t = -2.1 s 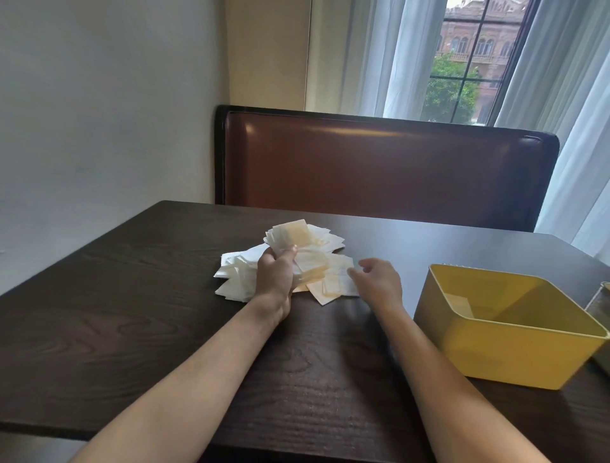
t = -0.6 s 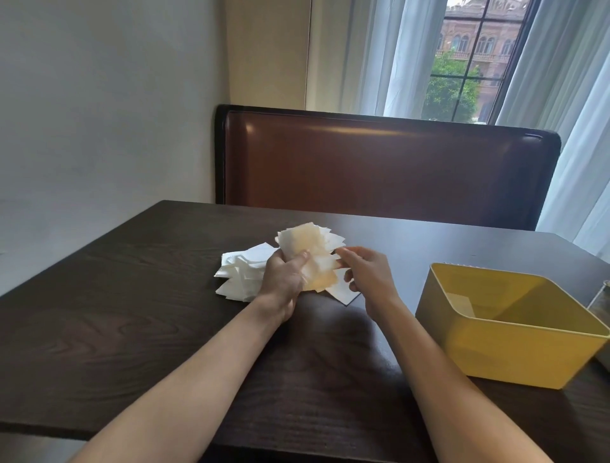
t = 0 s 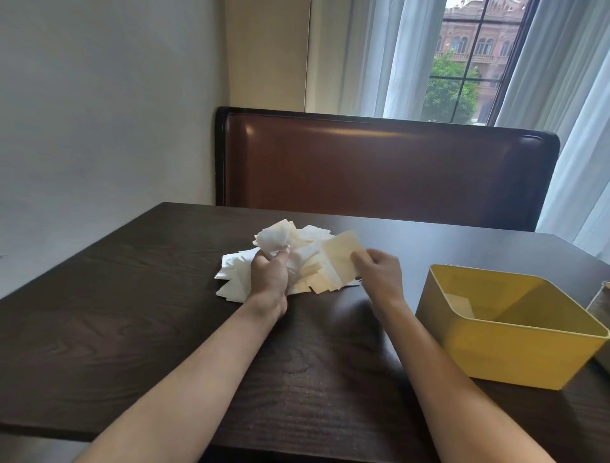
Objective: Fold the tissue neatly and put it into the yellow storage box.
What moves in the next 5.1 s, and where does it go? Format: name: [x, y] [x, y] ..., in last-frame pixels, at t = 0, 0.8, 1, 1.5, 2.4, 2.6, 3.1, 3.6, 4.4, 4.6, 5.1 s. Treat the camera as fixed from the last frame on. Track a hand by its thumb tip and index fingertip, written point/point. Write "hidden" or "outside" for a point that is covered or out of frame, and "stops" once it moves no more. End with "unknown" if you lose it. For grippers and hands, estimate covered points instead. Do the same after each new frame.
stack of white tissues: [284, 246] [298, 253] [311, 264] [297, 249] [300, 254] [307, 259] [295, 248] [283, 247] [288, 250] [295, 254] [313, 267]
white tissue: [341, 256] [349, 246] [335, 228] hidden hidden hidden hidden hidden hidden hidden hidden
white tissue: hidden [348, 278] [348, 278] [348, 278] [352, 250] [353, 227] hidden hidden hidden hidden hidden
white tissue: hidden hidden hidden hidden hidden hidden [335, 276] [332, 275] [338, 272] [344, 259] [333, 227]
left hand: [287, 244]/[285, 250] [300, 252]/[300, 259] [294, 243]/[314, 254] [295, 249]/[297, 251] [297, 252]/[296, 256] [299, 248]/[300, 258] [296, 245]/[293, 245] [280, 244]/[274, 248] [285, 246]/[282, 250] [293, 250]/[289, 253] [298, 253]/[303, 264]
right hand: [356, 256]/[352, 269] [366, 242]/[363, 234] [350, 240]/[345, 230] [351, 267]/[359, 256] [372, 245]/[370, 242] [368, 240]/[369, 235] [345, 257]/[341, 255] [336, 276]/[344, 262] [358, 261]/[355, 263] [367, 249]/[363, 249] [358, 236]/[352, 224]

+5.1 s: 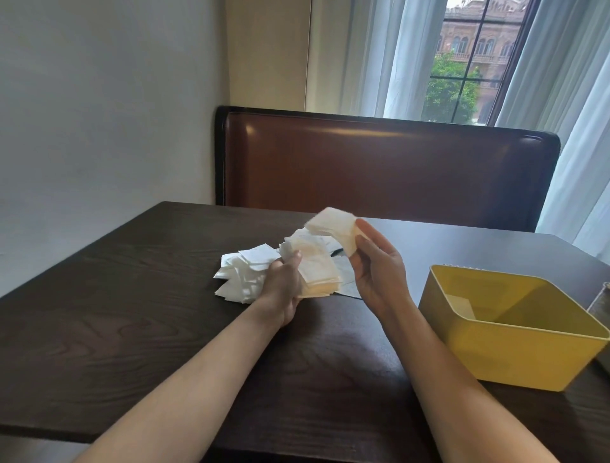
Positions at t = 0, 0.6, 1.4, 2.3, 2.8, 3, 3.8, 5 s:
stack of white tissues: [313, 267] [310, 263] [335, 257] [334, 285] [336, 287] [335, 290] [343, 281] [342, 290]
left hand: [298, 252]/[303, 264] [307, 253]/[305, 254] [327, 258]/[314, 242] [314, 253]/[318, 251] [314, 250]/[318, 247] [317, 252]/[325, 256] [341, 262]/[333, 246] [321, 252]/[334, 254]
right hand: [358, 236]/[353, 224] [330, 256]/[322, 268] [350, 254]/[350, 246] [357, 255]/[354, 254] [361, 256]/[351, 255] [355, 253]/[343, 258] [362, 255]/[356, 253] [362, 250]/[344, 269]

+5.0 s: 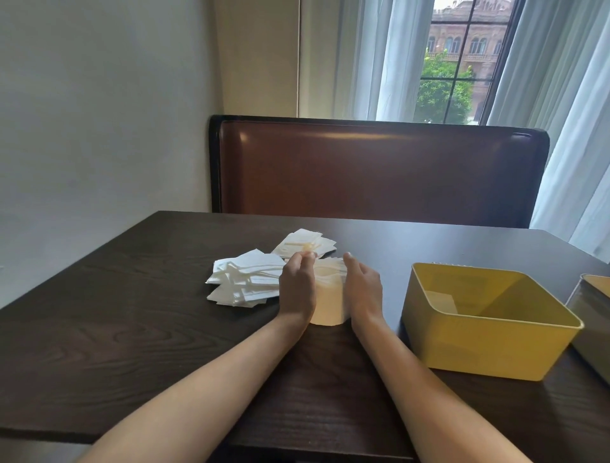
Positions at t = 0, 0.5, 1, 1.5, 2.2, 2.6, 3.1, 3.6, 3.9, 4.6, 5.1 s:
stack of white tissues: [329, 291] [332, 292] [380, 261] [446, 249] [478, 262] [488, 288] [489, 300] [485, 306] stops
left hand: [308, 255]/[321, 257] [296, 239]/[318, 263] [359, 196]/[376, 238] [449, 243]/[441, 238] [496, 257]/[476, 259] [506, 306]/[478, 292] [483, 292]/[486, 303] [497, 244]/[500, 283] [494, 256]/[487, 293] [322, 188]/[359, 207] [275, 222]/[304, 239]
right hand: [347, 252]/[331, 271] [368, 247]/[339, 267] [430, 196]/[407, 239] [485, 189]/[461, 221] [493, 228]/[486, 244] [543, 233]/[532, 241] [531, 240]/[525, 245] [535, 235]/[526, 242] [545, 228]/[528, 232] [403, 198]/[381, 213] [332, 256]/[327, 258]

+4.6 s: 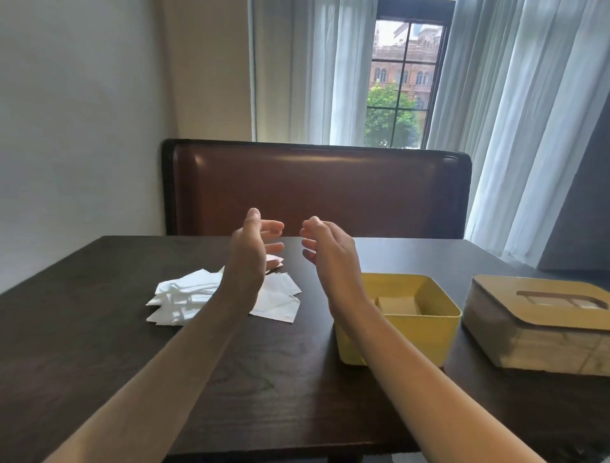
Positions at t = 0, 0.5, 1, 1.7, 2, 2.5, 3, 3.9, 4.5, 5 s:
stack of white tissues: hidden [264, 294] [264, 293] [253, 281] [231, 278] [219, 283] [240, 289] [215, 284] [217, 288] [238, 303]
white tissue: hidden hidden hidden [263, 332] [263, 332] [262, 334] [250, 287] hidden hidden hidden
white tissue: hidden hidden hidden hidden hidden hidden hidden [259, 298] [260, 273] [250, 301]
left hand: [248, 211]/[284, 226] [213, 242]/[244, 258] [219, 257]/[243, 266] [248, 267]/[257, 275] [225, 271]/[234, 268] [208, 261]/[233, 263] [225, 265]/[261, 271] [198, 262]/[222, 263] [205, 256]/[222, 264] [234, 263]/[271, 281]
right hand: [315, 217]/[299, 231] [271, 272]/[269, 274] [268, 276]/[273, 276] [265, 260]/[262, 259] [263, 276]/[271, 291] [246, 322]/[251, 321] [255, 274]/[262, 253] [266, 293]/[281, 272] [275, 262]/[273, 262] [259, 277]/[255, 279]

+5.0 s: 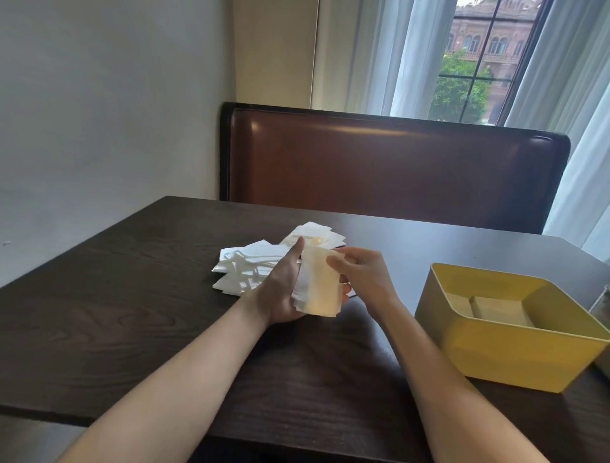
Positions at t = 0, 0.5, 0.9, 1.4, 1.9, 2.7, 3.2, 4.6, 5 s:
stack of white tissues: [310, 281] [290, 261] [297, 269] [306, 273] [286, 261] [303, 261] [310, 264] [275, 245] [278, 252]
white tissue: [328, 288] [327, 286] [336, 262] hidden hidden hidden hidden hidden hidden
white tissue: hidden [338, 266] [338, 266] [338, 266] [329, 279] [327, 246] [317, 263] hidden hidden
small pile of white tissues: [315, 237] [315, 237] [315, 237] [315, 237] [315, 237] [315, 237] [315, 237] [304, 225] [305, 252]
left hand: [307, 237]/[344, 261] [288, 236]/[302, 238] [293, 233]/[317, 247] [307, 241]/[329, 256] [285, 237]/[297, 244] [285, 225]/[319, 239] [300, 243]/[322, 247] [262, 215]/[286, 230] [271, 224]/[288, 239]
right hand: [332, 256]/[327, 256] [338, 280]/[345, 287] [339, 241]/[334, 247] [345, 241]/[335, 240] [336, 267]/[338, 274] [331, 245]/[321, 237] [327, 258]/[320, 257] [303, 224]/[297, 229] [327, 219]/[305, 255]

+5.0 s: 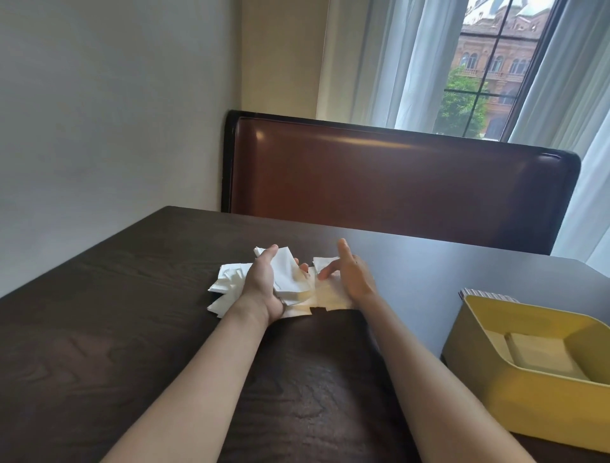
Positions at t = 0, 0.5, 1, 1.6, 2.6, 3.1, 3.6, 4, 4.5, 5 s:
stack of white tissues: [289, 275] [294, 284] [304, 281] [310, 292] [315, 285] [293, 269] [298, 277] [294, 274] [309, 284] [303, 278]
small pile of white tissues: [332, 286] [348, 311] [371, 331] stops
white tissue: hidden hidden [348, 255] [326, 270] [317, 281] hidden hidden hidden hidden hidden
white tissue: hidden hidden hidden hidden hidden [341, 293] [345, 276] [335, 289] [346, 242] [314, 287]
left hand: [282, 244]/[300, 260] [293, 249]/[312, 265] [285, 242]/[317, 263] [284, 245]/[342, 263] [284, 245]/[338, 262] [278, 249]/[304, 252] [290, 257]/[311, 259] [287, 254]/[308, 255] [282, 241]/[322, 262] [299, 264]/[311, 260]
right hand: [342, 239]/[318, 277] [331, 285]/[343, 291] [360, 246]/[361, 238] [340, 252]/[342, 238] [323, 267]/[320, 265] [343, 280]/[353, 278] [360, 258]/[357, 256] [357, 272]/[351, 273] [363, 240]/[359, 234] [328, 268]/[319, 270]

